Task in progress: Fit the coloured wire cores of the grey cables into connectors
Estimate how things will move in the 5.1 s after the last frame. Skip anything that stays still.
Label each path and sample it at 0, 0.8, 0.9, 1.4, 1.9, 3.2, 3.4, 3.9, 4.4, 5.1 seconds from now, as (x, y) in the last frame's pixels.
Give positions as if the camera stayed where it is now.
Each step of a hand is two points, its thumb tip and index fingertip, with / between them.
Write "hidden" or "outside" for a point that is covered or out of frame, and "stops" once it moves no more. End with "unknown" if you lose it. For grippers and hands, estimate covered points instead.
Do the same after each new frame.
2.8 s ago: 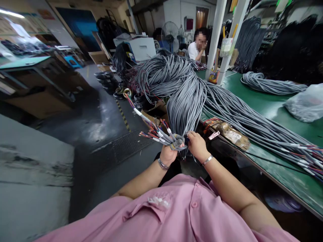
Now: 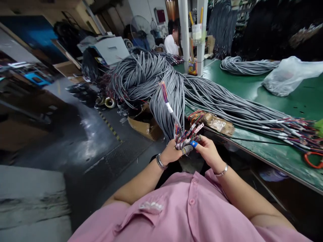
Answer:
bunch of grey cables with coloured wire ends: (180, 140) (173, 134) (172, 134) (174, 133) (173, 134) (173, 135) (173, 134) (174, 134) (175, 129) (185, 126)
left hand: (193, 150)/(193, 147) (186, 139)/(186, 142) (185, 137)/(184, 141) (188, 139)/(186, 143) (186, 138)/(184, 143) (186, 140)/(184, 145) (187, 140)/(184, 144) (188, 140)/(185, 144) (186, 137)/(183, 140) (194, 136)/(191, 138)
right hand: (191, 144)/(191, 143) (191, 139)/(192, 142) (189, 140)/(191, 142) (190, 137)/(189, 138) (190, 141)/(191, 142) (190, 137)/(190, 139) (190, 139)/(192, 142) (190, 137)/(190, 139) (207, 130)/(201, 134) (204, 125)/(199, 127)

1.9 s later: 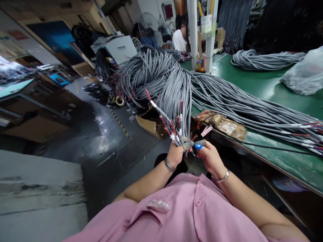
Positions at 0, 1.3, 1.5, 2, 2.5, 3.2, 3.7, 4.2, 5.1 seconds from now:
bunch of grey cables with coloured wire ends: (178, 138) (178, 138) (178, 138) (180, 137) (181, 132) (191, 129) (192, 129) (190, 132) (188, 135)
left hand: (192, 142)/(190, 147) (192, 145)/(190, 149) (193, 144)/(190, 148) (194, 144)/(191, 148) (192, 141)/(189, 144) (201, 141)/(198, 142) (201, 141)/(198, 143) (203, 143)/(198, 144) (202, 144)/(197, 147)
right hand: (197, 145)/(198, 147) (196, 142)/(197, 143) (197, 143)/(199, 146) (197, 141)/(197, 143) (215, 133)/(209, 137) (212, 128)/(207, 130) stops

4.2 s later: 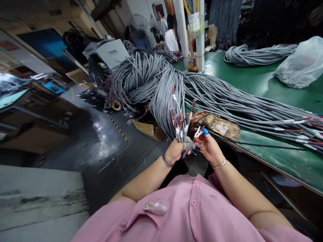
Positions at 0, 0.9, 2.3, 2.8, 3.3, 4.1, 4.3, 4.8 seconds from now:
bunch of grey cables with coloured wire ends: (181, 136) (179, 139) stops

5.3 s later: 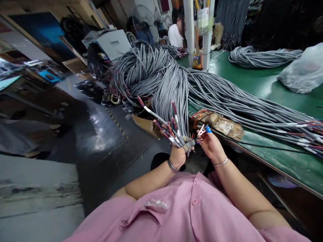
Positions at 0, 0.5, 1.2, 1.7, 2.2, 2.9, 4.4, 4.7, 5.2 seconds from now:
left hand: (193, 142)/(190, 143) (194, 140)/(192, 141) (195, 148)/(193, 149) (191, 146)/(191, 149) (194, 152)/(192, 152) (190, 142)/(190, 145) (190, 142)/(188, 147) (194, 142)/(192, 145) (197, 141)/(194, 146)
right hand: (208, 128)/(202, 130) (208, 125)/(203, 129) (198, 144)/(197, 144) (198, 148)/(197, 141) (193, 145)/(194, 146) (194, 141)/(195, 142) (210, 135)/(202, 139) (209, 127)/(201, 131) (207, 127)/(203, 129)

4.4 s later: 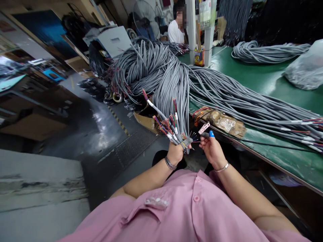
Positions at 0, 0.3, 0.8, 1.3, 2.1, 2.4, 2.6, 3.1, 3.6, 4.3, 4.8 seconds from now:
bunch of grey cables with coloured wire ends: (176, 136) (181, 134) (184, 133) (180, 135) (182, 133) (179, 135) (180, 135) (181, 135) (178, 135) (181, 133) (181, 134)
left hand: (190, 139)/(189, 144) (195, 140)/(193, 143) (198, 139)/(195, 143) (195, 139)/(192, 145) (197, 138)/(194, 143) (195, 138)/(193, 144) (195, 137)/(193, 142) (196, 138)/(194, 143) (192, 138)/(191, 143) (194, 136)/(193, 139) (194, 136)/(193, 140)
right hand: (211, 132)/(203, 136) (210, 124)/(202, 129) (208, 124)/(204, 126) (210, 123)/(203, 126) (212, 122)/(203, 127) (211, 124)/(203, 127) (210, 124)/(203, 127) (208, 124)/(204, 126) (209, 124)/(203, 128) (209, 124)/(205, 128) (212, 124)/(204, 128)

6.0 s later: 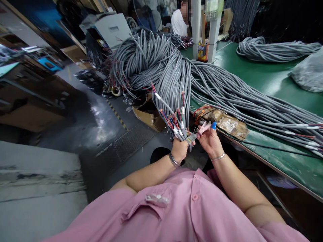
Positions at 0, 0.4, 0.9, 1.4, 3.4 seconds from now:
bunch of grey cables with coloured wire ends: (180, 132) (178, 134) (181, 132) (178, 134) (159, 133)
left hand: (195, 135)/(193, 139) (193, 135)/(192, 140) (195, 134)/(194, 138) (192, 134)/(190, 140) (173, 134)/(177, 137)

